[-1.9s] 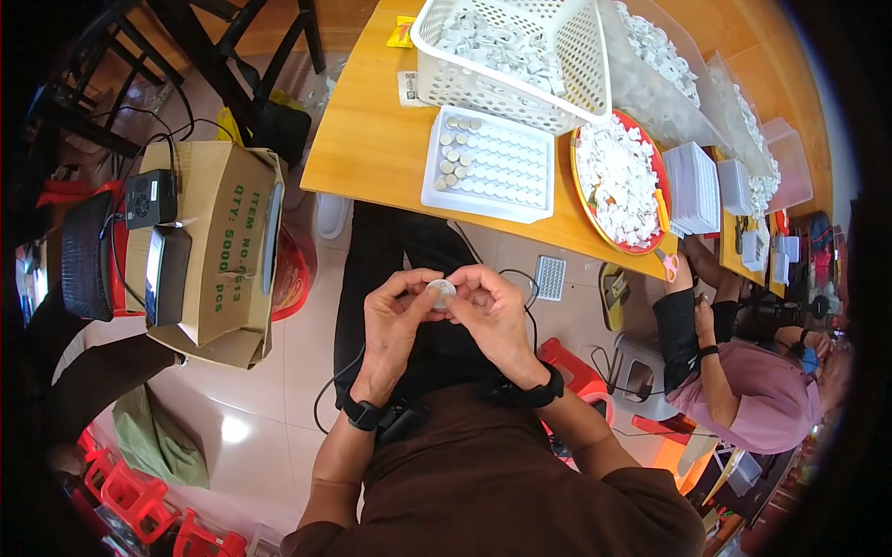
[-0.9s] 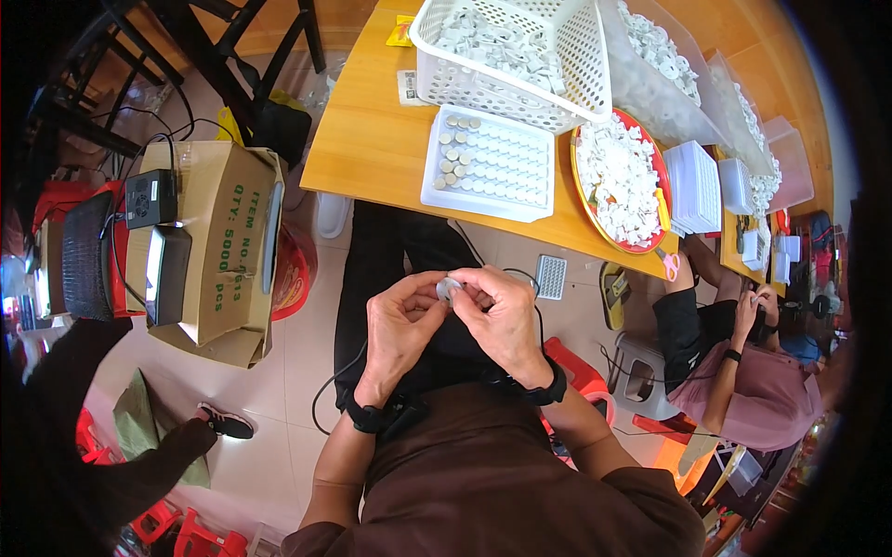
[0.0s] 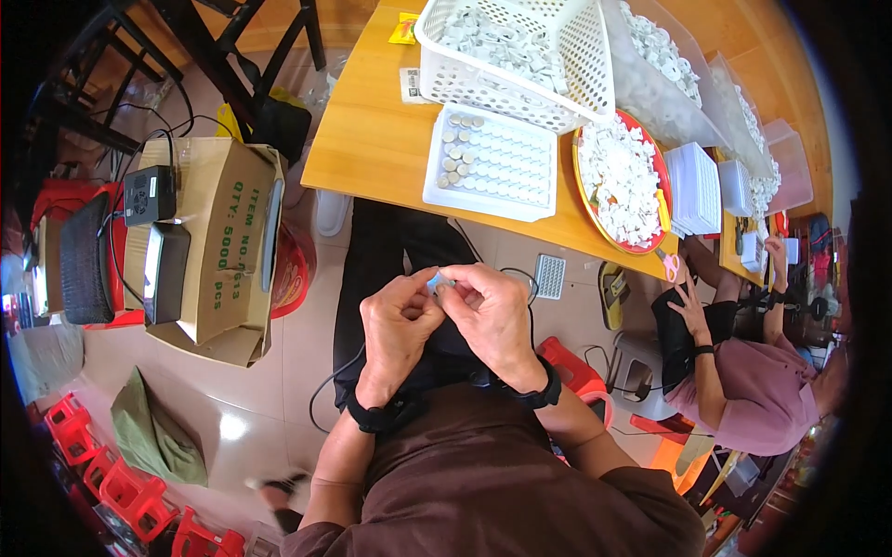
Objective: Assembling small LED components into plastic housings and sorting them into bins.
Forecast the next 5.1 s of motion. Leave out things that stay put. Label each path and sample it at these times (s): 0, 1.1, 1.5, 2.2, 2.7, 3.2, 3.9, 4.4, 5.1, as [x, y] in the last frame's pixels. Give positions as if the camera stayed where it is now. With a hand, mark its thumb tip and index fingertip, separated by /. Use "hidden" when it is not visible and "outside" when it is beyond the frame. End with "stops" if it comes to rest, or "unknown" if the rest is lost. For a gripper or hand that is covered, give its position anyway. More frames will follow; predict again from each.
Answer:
round white plastic LED housing: [438, 283] [438, 289] [440, 283] [440, 285] [438, 287] [434, 289] [419, 296] [623, 215] hidden
left hand: [433, 299]/[432, 272] [429, 294]/[439, 273] [430, 297]/[437, 270] [436, 300]/[439, 268] [438, 303]/[438, 274] [427, 299]/[429, 276] [411, 305]/[413, 290] [416, 294]/[421, 264] [423, 302]/[435, 284]
right hand: [444, 289]/[448, 276] [452, 295]/[454, 282] [451, 290]/[451, 272] [449, 293]/[450, 276] [447, 295]/[446, 276] [446, 299]/[451, 284] [430, 304]/[439, 298] [628, 233]/[635, 230] [745, 91]/[745, 80]

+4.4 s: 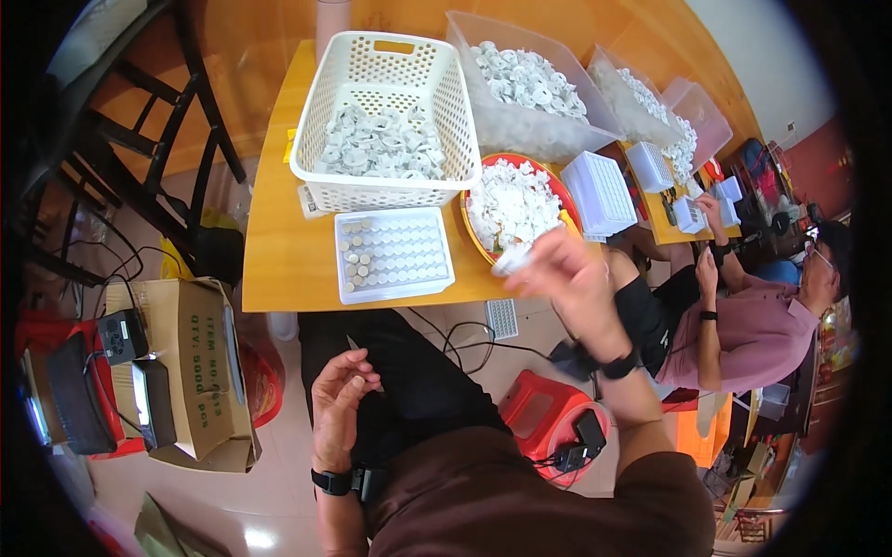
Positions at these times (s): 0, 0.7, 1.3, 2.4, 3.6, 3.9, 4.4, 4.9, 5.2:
round white plastic LED housing: hidden hidden hidden [401, 332] [373, 368] [373, 366] [375, 365] [375, 360] [379, 371]
silver button cell battery: hidden hidden hidden hidden hidden [357, 255] [400, 309] [383, 354] [381, 359]
left hand: [361, 380]/[359, 354] [371, 385]/[376, 367] unknown
right hand: [521, 275]/[527, 268] [612, 82]/[610, 71] [401, 179]/[394, 170] [420, 338]/[415, 323] [370, 261]/[368, 257] [369, 254]/[368, 251] [392, 297]/[393, 289] [387, 356]/[389, 347] [388, 361]/[390, 354]

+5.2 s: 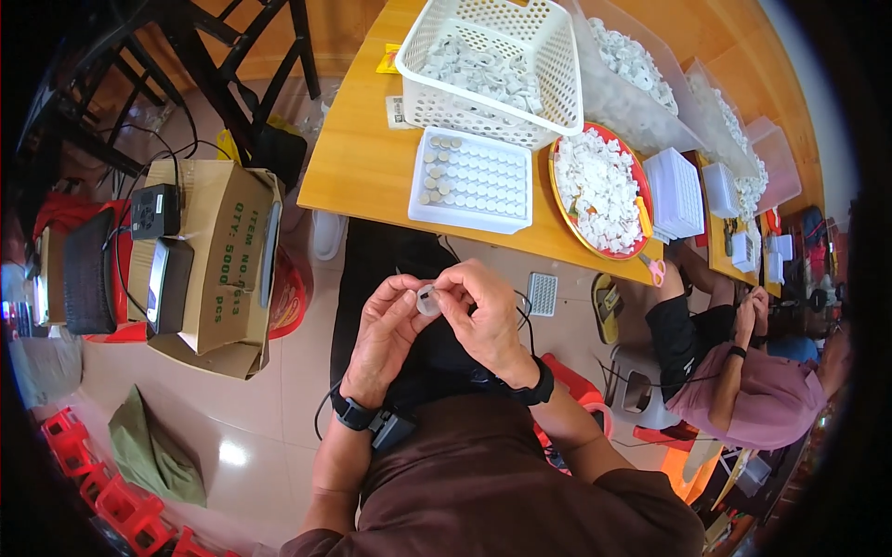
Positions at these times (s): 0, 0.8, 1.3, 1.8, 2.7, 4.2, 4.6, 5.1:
silver button cell battery: [434, 287] [424, 301] [424, 303] [422, 301] [421, 306] [423, 304] hidden hidden
right hand: [440, 292]/[445, 284] [434, 295]/[436, 286] [436, 301]/[429, 287] [435, 298]/[431, 286] [435, 302]/[428, 295] [436, 302]/[428, 287] [459, 280]/[453, 270] [469, 203]/[472, 197]

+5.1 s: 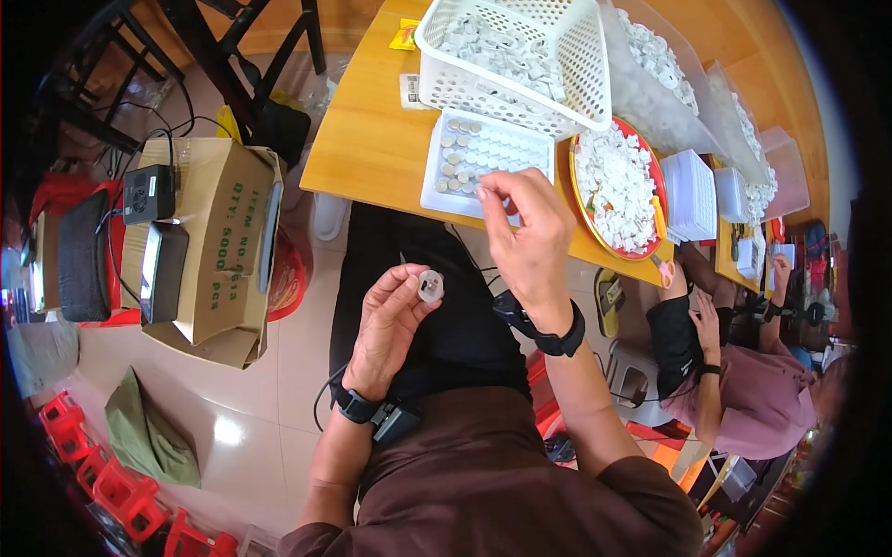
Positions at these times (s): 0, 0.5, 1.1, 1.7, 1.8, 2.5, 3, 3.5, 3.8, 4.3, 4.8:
silver button cell battery: hidden [456, 185] [459, 186] [465, 221] [452, 262] [432, 288] stops
right hand: [486, 194]/[490, 187] [468, 184]/[468, 177] [470, 182]/[470, 178] [472, 219]/[475, 208] [460, 256]/[463, 243] [442, 287]/[434, 270] [435, 285]/[432, 273] [439, 288]/[438, 273] [442, 288]/[442, 277] [438, 287]/[441, 276] [434, 288]/[436, 276]

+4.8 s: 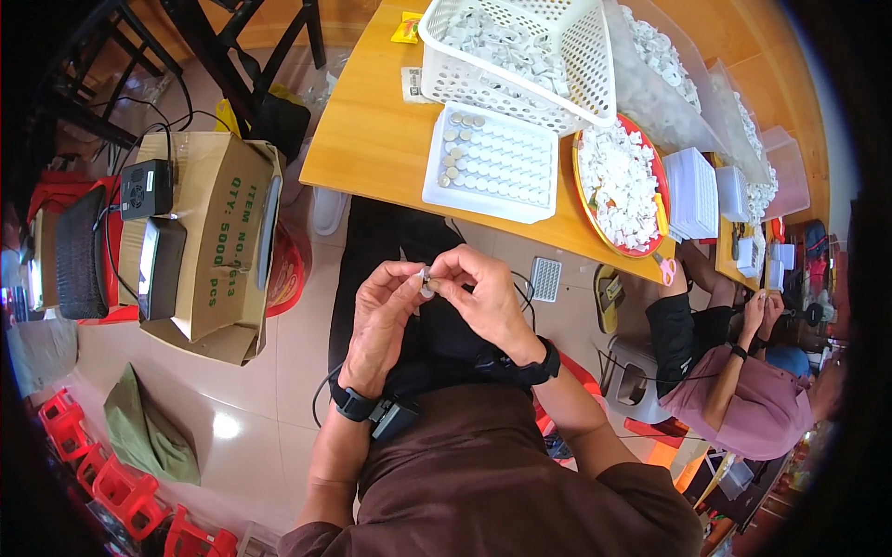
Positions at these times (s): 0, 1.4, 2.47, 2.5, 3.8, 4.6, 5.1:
round white plastic LED housing: [426, 283] [429, 283] [426, 282] [424, 282] [426, 284] [441, 300] [436, 300]
left hand: [416, 278]/[419, 268] [415, 278]/[422, 270] [413, 275]/[419, 268] [412, 275]/[418, 269] [409, 277]/[416, 271] [427, 291]/[433, 287] [422, 292]/[429, 288]
right hand: [435, 284]/[437, 272] [430, 280]/[431, 275] [437, 280]/[441, 271] [437, 281]/[440, 272] [430, 280]/[426, 268] [620, 214]/[622, 209] [608, 206]/[614, 190]

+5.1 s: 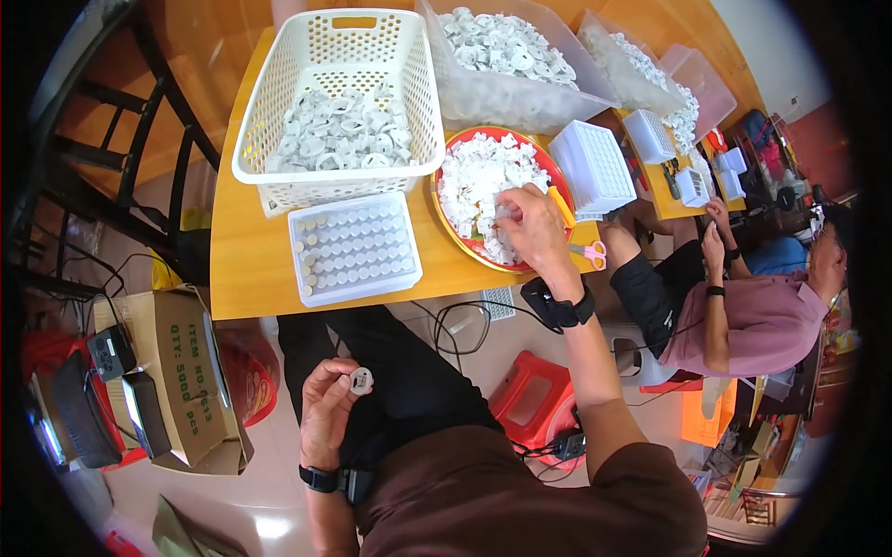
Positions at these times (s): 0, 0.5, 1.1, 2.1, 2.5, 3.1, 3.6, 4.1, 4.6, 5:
small white plastic insert: hidden [496, 209] [436, 293] [359, 371] [362, 367] [362, 369] hidden hidden hidden hidden
left hand: [345, 377]/[351, 371] [346, 383]/[352, 377] [338, 368]/[346, 358] [343, 368]/[351, 358] [342, 367]/[350, 357] [347, 369]/[351, 358] [355, 370]/[358, 356] [351, 362]/[357, 348] [357, 365]/[361, 354] [358, 365]/[360, 355]
right hand: [505, 222]/[504, 204] [511, 217]/[502, 198] [442, 295]/[438, 282] [371, 374]/[368, 366] [370, 369]/[368, 362] [372, 371]/[370, 363] [366, 370]/[364, 363] [367, 372]/[367, 358] stops

